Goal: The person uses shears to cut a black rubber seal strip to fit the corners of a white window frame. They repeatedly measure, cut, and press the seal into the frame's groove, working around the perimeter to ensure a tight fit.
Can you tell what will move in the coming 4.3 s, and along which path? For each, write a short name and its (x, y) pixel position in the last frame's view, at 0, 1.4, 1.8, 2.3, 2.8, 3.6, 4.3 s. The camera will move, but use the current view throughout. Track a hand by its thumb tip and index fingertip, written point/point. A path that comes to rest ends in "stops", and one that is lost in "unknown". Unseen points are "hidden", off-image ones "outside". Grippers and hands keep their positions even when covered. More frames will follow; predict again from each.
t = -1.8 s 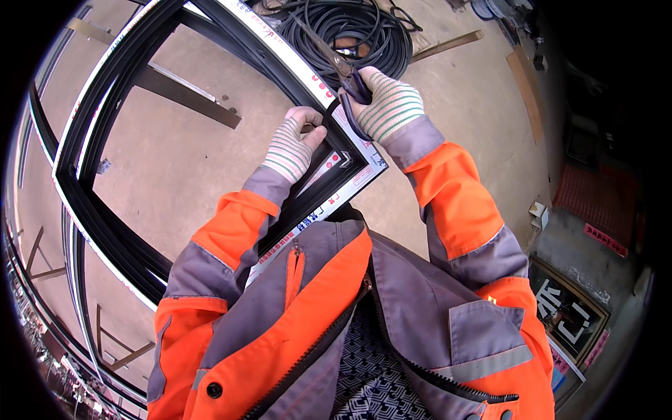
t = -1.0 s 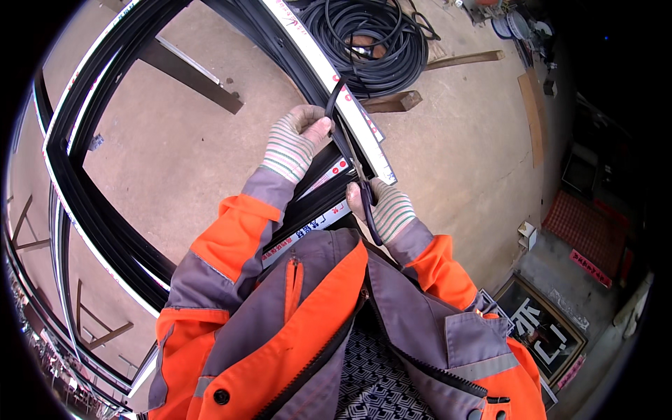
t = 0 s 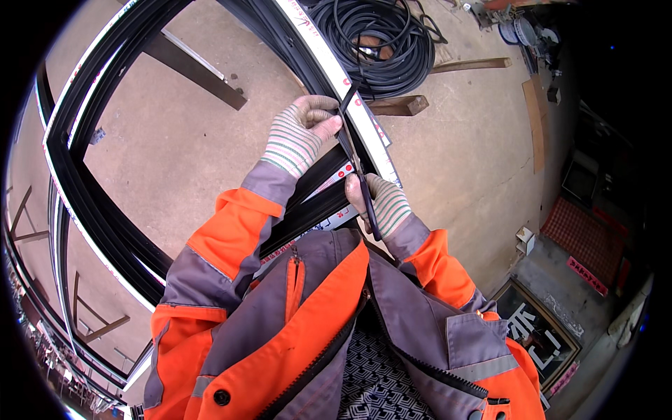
dark-handled shears: (357, 166) (355, 170) (386, 184) (387, 174) (420, 188) (427, 190) (426, 190)
small white window frame: (202, 136) (202, 136) (202, 136) (202, 136) (213, 138) (217, 133) (221, 135)
black rubber seal strip: (346, 99) (352, 99) (349, 94) (399, 166) (395, 193) stops
left hand: (339, 121)/(331, 105) (350, 93)/(347, 82) (341, 102)/(342, 89) (362, 199)/(369, 193) (333, 129)/(324, 132) (331, 129)/(324, 135) (340, 146)/(328, 148)
right hand: (343, 183)/(349, 195) (340, 182)/(347, 189) (369, 194)/(373, 200) (380, 197)/(381, 188) (401, 197)/(402, 201) (408, 198)/(410, 202) (409, 199)/(410, 202)

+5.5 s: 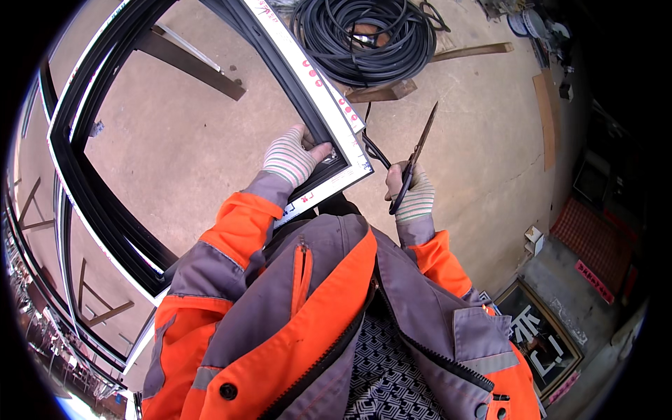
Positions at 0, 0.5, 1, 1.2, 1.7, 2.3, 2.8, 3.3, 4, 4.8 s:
dark-handled shears: (414, 159) (390, 100) (383, 94) stops
small white window frame: (197, 124) (188, 125) stops
black rubber seal strip: (378, 153) (356, 92) stops
left hand: (328, 149)/(310, 144) (325, 143)/(308, 144) (319, 133)/(313, 138) (318, 132)/(312, 136) (319, 129)/(311, 135) (327, 145)/(311, 140) (335, 159)/(314, 145) (329, 154)/(319, 139) (333, 157)/(316, 139) (332, 155)/(321, 136)
right hand: (391, 165)/(393, 169) (364, 112)/(372, 114) (360, 109)/(372, 103) (361, 110)/(372, 104) (362, 108)/(372, 104) (361, 107)/(371, 104) (361, 108)/(370, 104) (362, 103)/(370, 108) stops

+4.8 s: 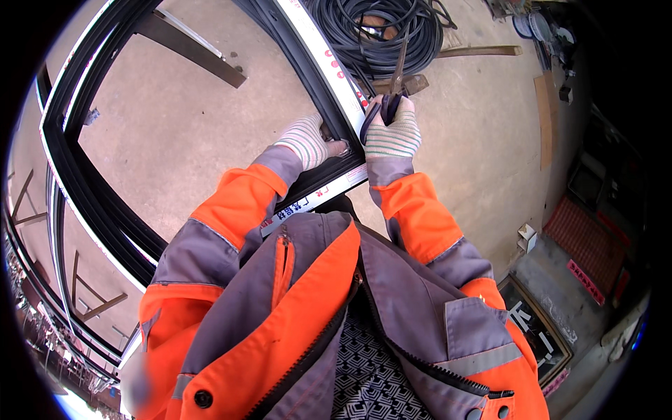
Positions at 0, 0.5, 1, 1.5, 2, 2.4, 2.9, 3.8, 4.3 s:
dark-handled shears: (396, 86) (396, 85) (396, 85) (398, 89) (399, 94) (399, 98) (401, 98) (395, 86) (420, 107)
small white window frame: (195, 113) (192, 113) (194, 112) (189, 103) (186, 101) (182, 94) (177, 86) (182, 105) (182, 122)
black rubber seal strip: (366, 84) (366, 83) (367, 84) (368, 88) (368, 90) (369, 92) (371, 92) (365, 89) (392, 104)
left hand: (342, 148)/(329, 128) (342, 143)/(328, 132) (339, 146)/(325, 136) (334, 137)/(322, 132) (301, 66)/(289, 68) (269, 7)/(260, 17) outside (209, 209)/(205, 204) (231, 258)/(205, 245)
right hand: (378, 98)/(384, 104) (376, 99)/(385, 97) (378, 96)/(384, 102) (378, 104)/(385, 100) (379, 107)/(384, 104) (380, 108)/(387, 104) (382, 111)/(388, 107) (377, 100)/(383, 98) (405, 114)/(407, 117)

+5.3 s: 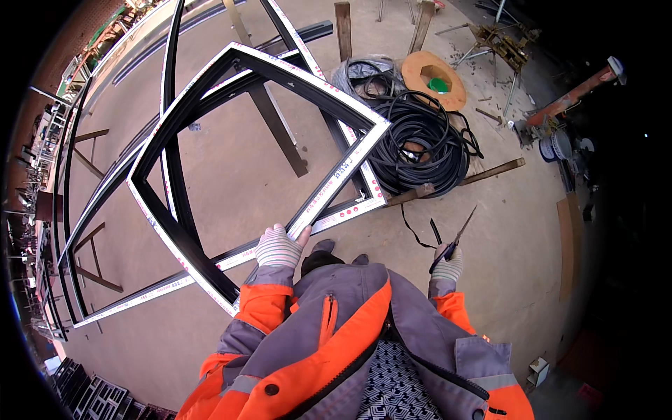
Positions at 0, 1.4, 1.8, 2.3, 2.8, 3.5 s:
dark-handled shears: (455, 243) (456, 247) (457, 249) (451, 248) (441, 245) (414, 239)
small white window frame: (250, 163) (229, 164) (232, 151) (238, 147) (254, 150) (265, 157)
black rubber seal strip: (422, 241) (424, 246) (422, 250) (418, 245) (408, 235) (387, 210)
left hand: (309, 230)/(281, 235) (309, 251)/(291, 259) (333, 199)/(315, 212) (301, 253)/(287, 233) (336, 240)/(319, 227) (387, 221)/(391, 225)
right hand: (447, 246)/(444, 246) (451, 250)/(449, 253) (455, 252)/(454, 254) (444, 250)/(442, 253) (425, 242)/(426, 248) (388, 241)/(391, 242)

